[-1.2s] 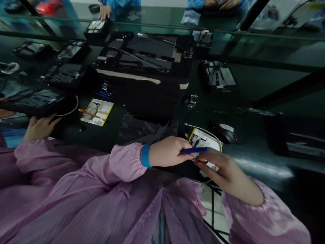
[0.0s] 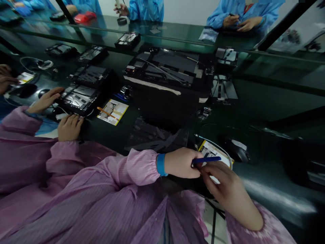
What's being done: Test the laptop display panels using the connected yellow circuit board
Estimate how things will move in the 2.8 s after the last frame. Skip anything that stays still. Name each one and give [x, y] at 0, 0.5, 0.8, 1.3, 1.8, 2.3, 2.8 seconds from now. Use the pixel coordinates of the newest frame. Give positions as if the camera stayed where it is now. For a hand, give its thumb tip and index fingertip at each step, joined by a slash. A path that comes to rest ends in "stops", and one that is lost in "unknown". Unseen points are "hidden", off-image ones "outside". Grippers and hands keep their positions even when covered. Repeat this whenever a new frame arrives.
blue plastic pry tool: [206, 160] [133, 122] [112, 125] [125, 147] [128, 159] [154, 164] [160, 156]
black display panel with silver back: [157, 139] [156, 146] [159, 143] [158, 147] [157, 146] [159, 142] [159, 142]
orange ribbon cable: hidden [214, 171] [214, 171] [214, 171] [214, 171] [214, 171] [200, 156]
left hand: [198, 172]/[199, 169] [137, 127]/[132, 126] [129, 129]/[124, 127] [126, 136]/[131, 137] [145, 160]/[152, 165] [177, 181]/[168, 178] [173, 161]/[167, 160]
right hand: [205, 169]/[203, 174] [188, 163]/[188, 157] [181, 161]/[182, 160] [193, 159]/[182, 144] [166, 166]/[165, 147] [175, 183]/[171, 188] [207, 162]/[204, 176]

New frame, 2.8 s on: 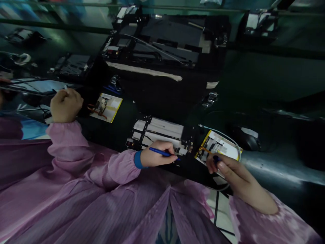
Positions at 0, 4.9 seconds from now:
blue plastic pry tool: [162, 153] [98, 158]
black display panel with silver back: [164, 42] [174, 156]
left hand: [177, 157]/[170, 157] [110, 150]/[110, 125]
right hand: [217, 160]/[213, 173] [219, 184]/[237, 157]

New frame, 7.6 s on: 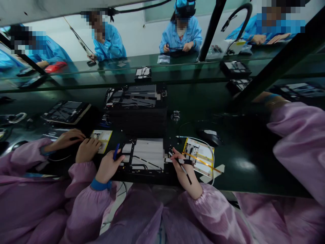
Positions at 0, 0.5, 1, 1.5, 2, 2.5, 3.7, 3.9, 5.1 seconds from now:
blue plastic pry tool: [116, 152] [107, 152] [111, 203] [119, 159] [144, 150] [186, 147] [191, 141] [192, 145] [195, 148]
black display panel with silver back: [148, 156] [147, 155] [162, 171] [147, 159] [160, 155] stops
left hand: [123, 155]/[121, 153] [122, 155]/[118, 149] [117, 184]/[122, 179] [113, 157]/[119, 151] [142, 145]/[147, 143] [180, 156]/[180, 153] [185, 146]/[182, 147] [183, 147]/[180, 147] [184, 147]/[184, 148]
right hand: [174, 157]/[172, 159] [175, 155]/[174, 158] [195, 142]/[183, 143] [174, 155]/[175, 145] [181, 148]/[181, 145] [194, 151]/[196, 148] [185, 161]/[184, 155] [186, 161]/[184, 156] [187, 161]/[185, 152]

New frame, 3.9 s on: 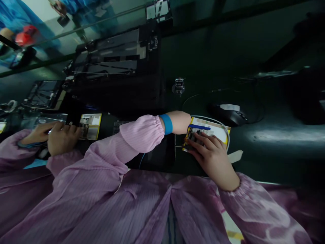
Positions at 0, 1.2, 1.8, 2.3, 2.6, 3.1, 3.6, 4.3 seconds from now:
blue plastic pry tool: [200, 127] [203, 130] [203, 128] [200, 158] [191, 139] [182, 137] [195, 148] [192, 146]
orange ribbon cable: hidden hidden hidden [198, 148] [213, 170] [203, 161] [195, 156] [194, 153]
left hand: [186, 130]/[183, 129] [188, 130]/[188, 129] [187, 126]/[188, 127] [186, 156]/[187, 152] [193, 156]/[192, 154] [193, 158]/[191, 155] [195, 163]/[193, 162] [193, 159]/[194, 159]
right hand: [190, 148]/[187, 140] [190, 148]/[189, 136] [189, 148]/[187, 136] [209, 154]/[202, 147] [238, 207]/[216, 185] [205, 166]/[202, 177] [197, 164]/[192, 170] [195, 162]/[191, 164]

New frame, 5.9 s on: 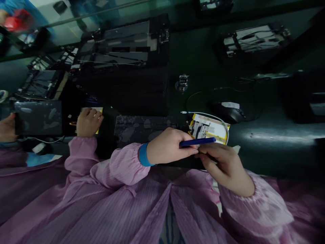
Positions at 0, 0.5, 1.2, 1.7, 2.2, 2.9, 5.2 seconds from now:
blue plastic pry tool: [198, 142] [199, 144] [142, 114] hidden hidden [102, 115] [102, 115]
black display panel with silver back: [144, 134] [144, 134] [144, 134] hidden hidden [138, 140] [121, 144]
orange ribbon cable: [194, 139] [194, 139] [197, 144] [196, 136] [195, 137] [207, 139] [207, 139]
left hand: [197, 150]/[197, 152] [198, 151]/[196, 153] [151, 123]/[152, 122] unknown
right hand: [202, 152]/[200, 160] [202, 152]/[200, 160] [206, 153]/[210, 165] [202, 143]/[211, 126] [193, 143]/[207, 122] [152, 147]/[166, 121] [108, 122]/[113, 119]

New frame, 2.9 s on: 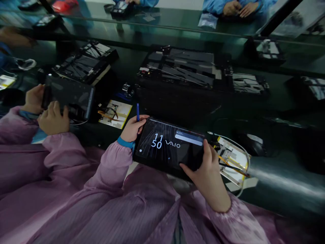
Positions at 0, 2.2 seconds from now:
black display panel with silver back: [170, 147] [150, 146]
right hand: [184, 158]/[206, 138] [149, 123]/[150, 121]

